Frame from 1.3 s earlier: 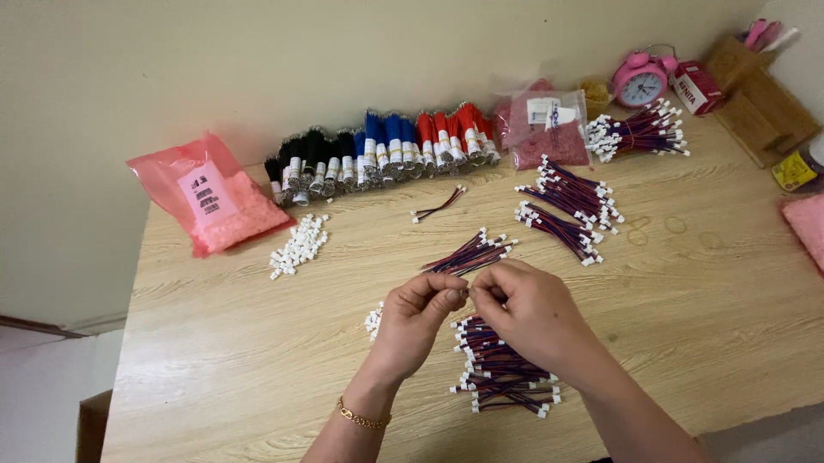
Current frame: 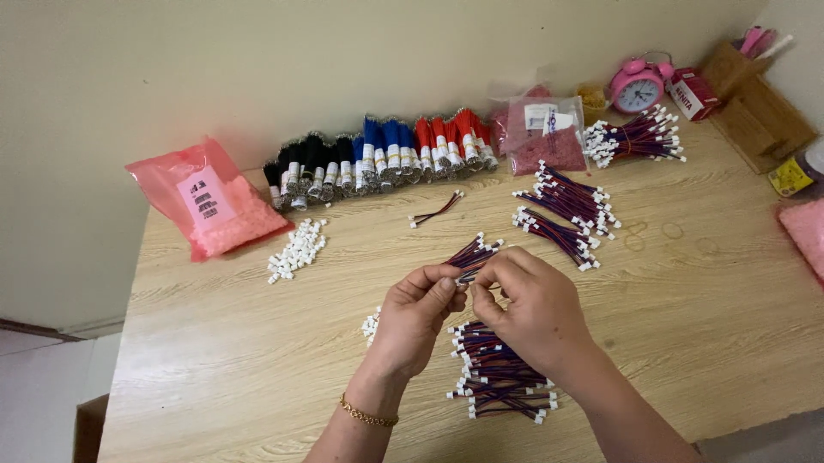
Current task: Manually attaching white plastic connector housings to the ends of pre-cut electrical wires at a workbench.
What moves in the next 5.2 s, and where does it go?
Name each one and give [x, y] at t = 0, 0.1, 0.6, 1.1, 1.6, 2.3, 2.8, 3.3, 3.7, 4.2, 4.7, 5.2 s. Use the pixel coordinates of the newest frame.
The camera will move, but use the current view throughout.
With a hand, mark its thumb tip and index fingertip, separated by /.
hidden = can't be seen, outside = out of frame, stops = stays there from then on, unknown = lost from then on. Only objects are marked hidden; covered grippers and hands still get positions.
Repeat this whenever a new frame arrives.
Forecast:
red, blue and black wire lead: [479, 283] [479, 284] [476, 306] [487, 319] [487, 319] [487, 319] [487, 319] [487, 319] hidden hidden hidden hidden
red, blue and black wire lead: hidden hidden hidden hidden [479, 265] [495, 268] [477, 278] [461, 282] [440, 348] [465, 318] [455, 293] [464, 316]
white plastic connector housing: hidden hidden hidden hidden hidden hidden hidden hidden hidden hidden [393, 293] [441, 311]
left hand: [451, 280]/[459, 272] [453, 281]/[459, 274] [442, 288]/[444, 276] [466, 280]/[463, 275] [473, 276]/[467, 262] [470, 277]/[474, 278] [470, 284]/[470, 283] [443, 287]/[448, 284] [429, 350]/[430, 352] [385, 309]/[381, 315] [397, 298]/[397, 289] [442, 318]/[443, 298]
right hand: [478, 279]/[481, 290] [479, 283]/[482, 290] [475, 311]/[476, 308] [500, 294]/[501, 285] [499, 268]/[498, 260] [522, 275]/[518, 260] [484, 280]/[486, 273] [470, 282]/[465, 287] [441, 351]/[445, 351] [453, 322]/[459, 331] [454, 299]/[450, 305] [463, 326]/[466, 330]

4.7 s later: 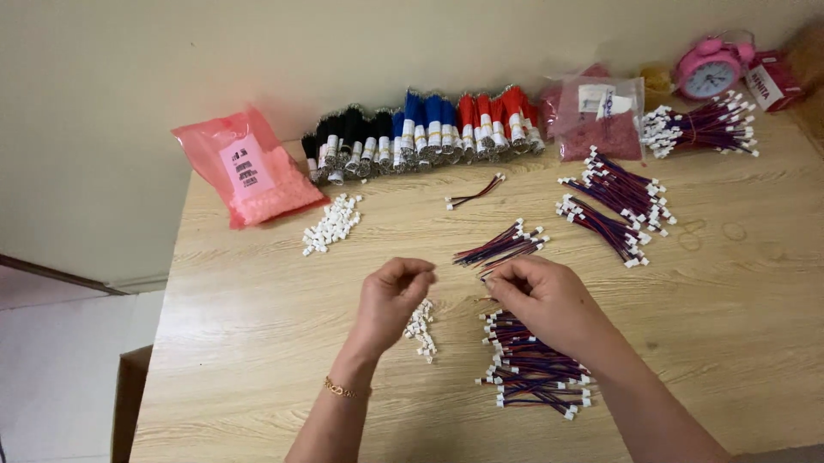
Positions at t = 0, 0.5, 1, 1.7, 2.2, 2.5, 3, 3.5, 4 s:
red, blue and black wire lead: [496, 278] [504, 301] [510, 306] [514, 309] [529, 318] [533, 319] [525, 313] [507, 308] [504, 295]
white plastic connector housing: [429, 273] [478, 294] [484, 299] [488, 304] [503, 311] [507, 311] [503, 307] [494, 306] [488, 287]
left hand: [432, 278]/[433, 268] [479, 302]/[482, 282] [487, 307]/[482, 287] [491, 311]/[486, 290] [505, 317]/[500, 296] [509, 318]/[504, 297] [504, 315]/[499, 292] [500, 316]/[497, 298] [486, 292]/[482, 275]
right hand: [495, 284]/[490, 289] [505, 312]/[508, 316] [511, 314]/[516, 319] [515, 314]/[519, 320] [542, 326]/[543, 330] [544, 331]/[545, 338] [533, 320]/[539, 324] [512, 315]/[513, 317] [503, 309]/[499, 306]

